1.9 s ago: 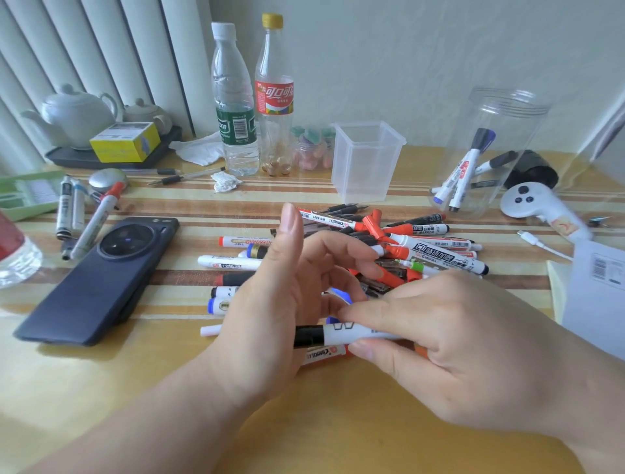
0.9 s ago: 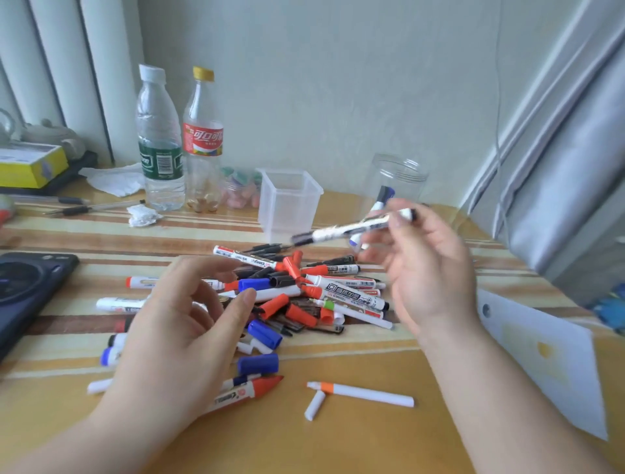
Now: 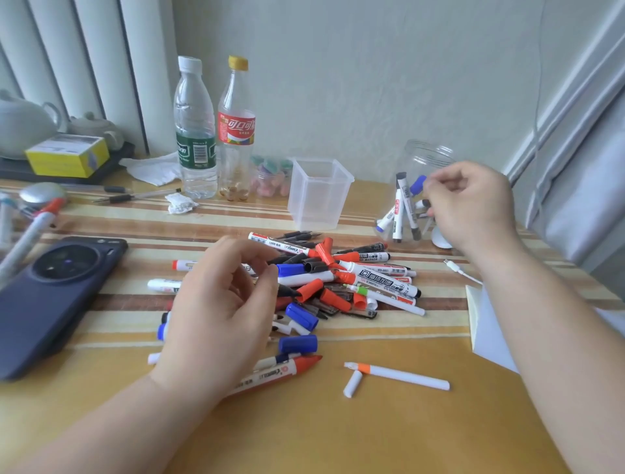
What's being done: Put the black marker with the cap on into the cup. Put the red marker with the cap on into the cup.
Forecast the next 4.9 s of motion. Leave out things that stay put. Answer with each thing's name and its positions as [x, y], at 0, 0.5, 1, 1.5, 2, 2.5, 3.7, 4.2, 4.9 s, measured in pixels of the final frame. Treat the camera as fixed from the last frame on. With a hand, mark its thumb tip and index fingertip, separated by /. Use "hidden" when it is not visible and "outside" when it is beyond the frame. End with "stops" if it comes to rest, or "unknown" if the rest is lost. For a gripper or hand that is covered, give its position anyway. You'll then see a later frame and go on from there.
red whiteboard marker: [262, 377] [262, 377] [275, 383] [274, 346] [289, 310] [292, 327] [351, 266] [479, 109] [397, 227]
red marker cap: [335, 301] [336, 302] [334, 303] [343, 296] [360, 292] [339, 319] [369, 242] [540, 78] [403, 187]
left hand: [271, 272]/[278, 266] [253, 256]/[260, 255] [304, 395]/[274, 358] [291, 351]/[267, 344] [295, 320]/[291, 304] [310, 334]/[314, 323] [315, 287]/[313, 258] [303, 278]/[307, 290] [279, 277]/[289, 278]
right hand: [431, 184]/[425, 186] [335, 303]/[333, 296] [327, 305]/[331, 300] [336, 298]/[329, 295] [353, 305]/[346, 290] [334, 337]/[323, 318] [355, 257]/[352, 253] [521, 91]/[563, 57] [389, 211]/[384, 207]

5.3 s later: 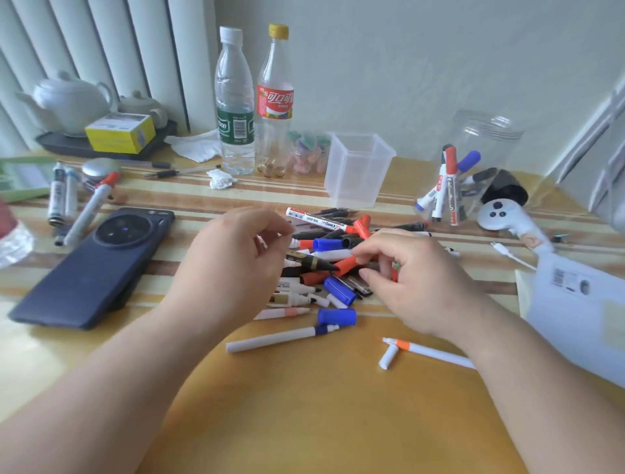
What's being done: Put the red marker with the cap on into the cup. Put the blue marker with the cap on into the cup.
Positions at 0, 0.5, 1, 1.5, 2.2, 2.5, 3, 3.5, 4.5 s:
thin white pen with orange band: [436, 355] [436, 355] [419, 326] hidden hidden hidden hidden hidden [429, 349]
small white pen cap: [389, 357] [389, 357] [389, 357] [383, 354] [379, 323] [379, 323] [379, 325] [379, 333] [379, 349]
thin white pen with blue band: [283, 337] [283, 337] [288, 339] [293, 372] [289, 328] [289, 333] [291, 337] [284, 337] [284, 337]
black marker with gold label: [298, 260] [298, 260] [298, 260] [298, 260] [298, 260] [298, 260] [298, 260] [293, 256] [310, 227]
blue marker cap: [337, 318] [337, 318] [337, 318] [337, 318] [337, 318] [337, 318] [337, 318] [337, 318] [396, 240]
left hand: [283, 230]/[292, 229] [322, 348]/[304, 324] [307, 312]/[279, 305] [330, 350]/[295, 324] [287, 320]/[272, 316] [292, 329]/[272, 317] [300, 336]/[279, 317] [306, 254]/[299, 235] [314, 233]/[327, 211]
right hand: [366, 272]/[348, 261] [380, 306]/[385, 302] [411, 324]/[419, 323] [371, 357]/[373, 354] [371, 324]/[379, 323] [369, 330]/[376, 322] [365, 334]/[373, 323] [339, 321]/[341, 312] [396, 243]/[388, 231]

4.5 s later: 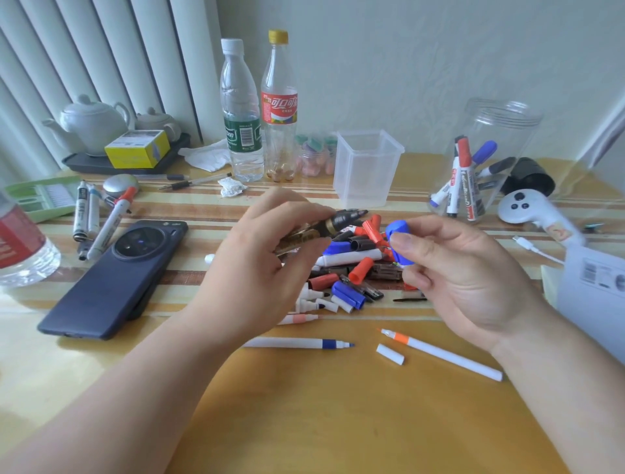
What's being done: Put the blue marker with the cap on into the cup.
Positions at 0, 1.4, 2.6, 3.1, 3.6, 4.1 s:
black marker with gold label: [311, 233] [315, 286] [262, 216] [266, 230] [296, 264] [314, 276]
blue marker cap: [399, 242] [375, 279] [396, 308] [395, 305] stops
blue marker cap with clip: [348, 295] [348, 295] [348, 295] [342, 292] [384, 255] [401, 242]
left hand: [317, 238]/[328, 215] [351, 292]/[355, 273] [278, 216]/[273, 212] [281, 224]/[281, 221] [315, 261]/[315, 255] [335, 280]/[337, 269]
right hand: [399, 246]/[391, 233] [377, 283]/[366, 285] [395, 311]/[408, 305] [338, 294]/[342, 288] [373, 259]/[376, 243] [400, 250]/[398, 230]

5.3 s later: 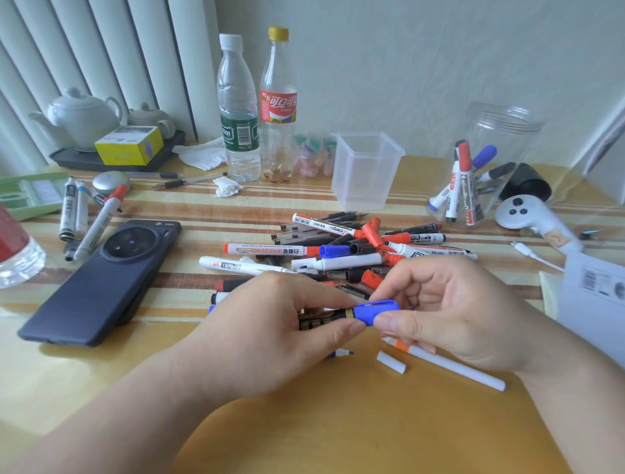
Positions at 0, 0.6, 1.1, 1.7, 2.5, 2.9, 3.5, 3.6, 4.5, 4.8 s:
black marker with gold label: [317, 319] [276, 289] [241, 252] [221, 244] [208, 271] stops
blue marker cap with clip: [376, 312] [380, 307] [358, 312] [358, 311] [363, 302] [373, 297] [381, 292] [382, 293] [381, 298] [380, 261]
white marker with gold label: [266, 315] [266, 315] [266, 315] [266, 315] [272, 317] [299, 296] [310, 299] [310, 300] [317, 308] [323, 287]
left hand: [363, 321]/[377, 310] [300, 297]/[297, 282] [265, 254]/[268, 242] [243, 243]/[251, 225] [286, 323]/[283, 299] [316, 315]/[307, 301] [331, 309]/[332, 299] [337, 311]/[344, 298] [352, 316]/[354, 296] [358, 287]/[363, 277]
right hand: [375, 323]/[374, 310] [379, 317]/[385, 303] [360, 324]/[365, 313] [365, 323]/[367, 313] [369, 313]/[363, 295] [381, 310]/[368, 294] [381, 306]/[375, 284] [382, 309]/[376, 285] [376, 312]/[367, 290] [374, 275]/[371, 242]

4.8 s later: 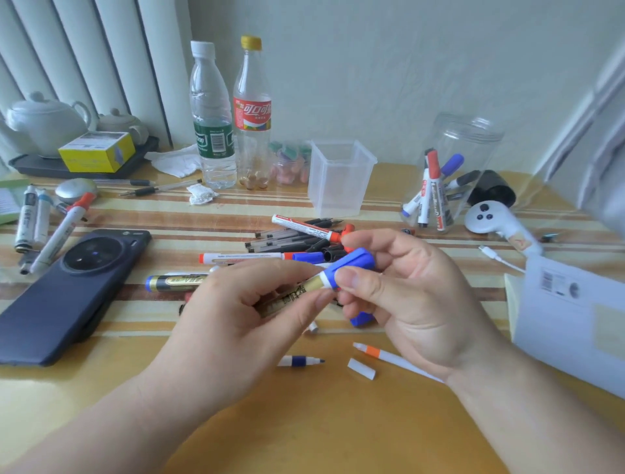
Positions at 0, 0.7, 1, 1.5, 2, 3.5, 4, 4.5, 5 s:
blue marker cap: [362, 319] [362, 319] [362, 319] [362, 319] [359, 319] [266, 423] [341, 307] [370, 266] [360, 291]
blue marker cap with clip: [350, 268] [458, 152] [581, 46] [446, 165] stops
white marker with gold label: [293, 295] [385, 191] [507, 91] [449, 197] stops
white whiteboard marker with black tip: [241, 309] [241, 309] [241, 309] [241, 309] [241, 309] [250, 262] [248, 276] [297, 298] [295, 311]
left hand: [325, 295]/[331, 285] [312, 253]/[291, 206] [314, 281]/[310, 235] [278, 248]/[283, 237] [242, 272]/[230, 279] [256, 274]/[221, 302] [255, 272]/[268, 302] [304, 316]/[308, 319] [309, 321]/[303, 333]
right hand: [342, 282]/[340, 249] [444, 159]/[473, 143] [571, 52]/[613, 35] [499, 108]/[504, 92] [364, 310]/[354, 302] [278, 437]/[272, 429] [346, 318]/[337, 305] [386, 261]/[371, 261] [362, 290]/[359, 282]

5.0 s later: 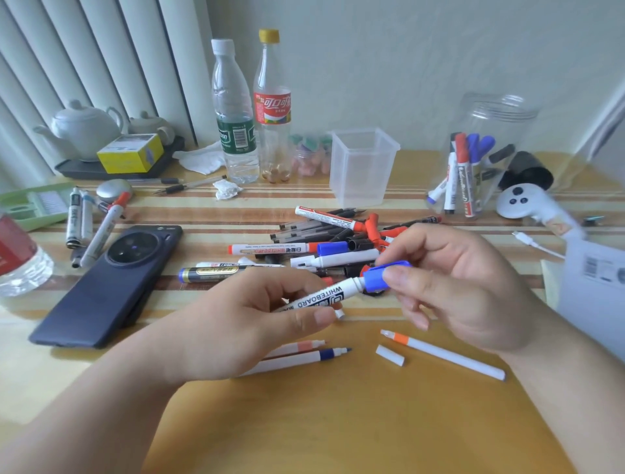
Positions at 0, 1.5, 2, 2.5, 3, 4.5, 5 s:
black marker with gold label: [223, 273] [223, 273] [223, 273] [225, 272] [228, 271] [269, 337] [269, 337]
blue marker cap: [386, 277] [413, 274] [443, 242] [405, 297] [396, 300] [396, 299] [389, 303]
white whiteboard marker with black tip: [320, 298] [342, 295] [277, 306] [247, 338] stops
left hand: [335, 307]/[329, 319] [343, 313]/[377, 288] [309, 311]/[312, 296] [272, 256]/[272, 259] [214, 276]/[229, 258] [282, 275]/[252, 281] [207, 247]/[229, 240]
right hand: [387, 277]/[383, 269] [396, 288]/[392, 274] [428, 247]/[435, 238] [396, 310]/[395, 293] [388, 321]/[383, 295] [390, 313]/[390, 296] [387, 316]/[385, 302]

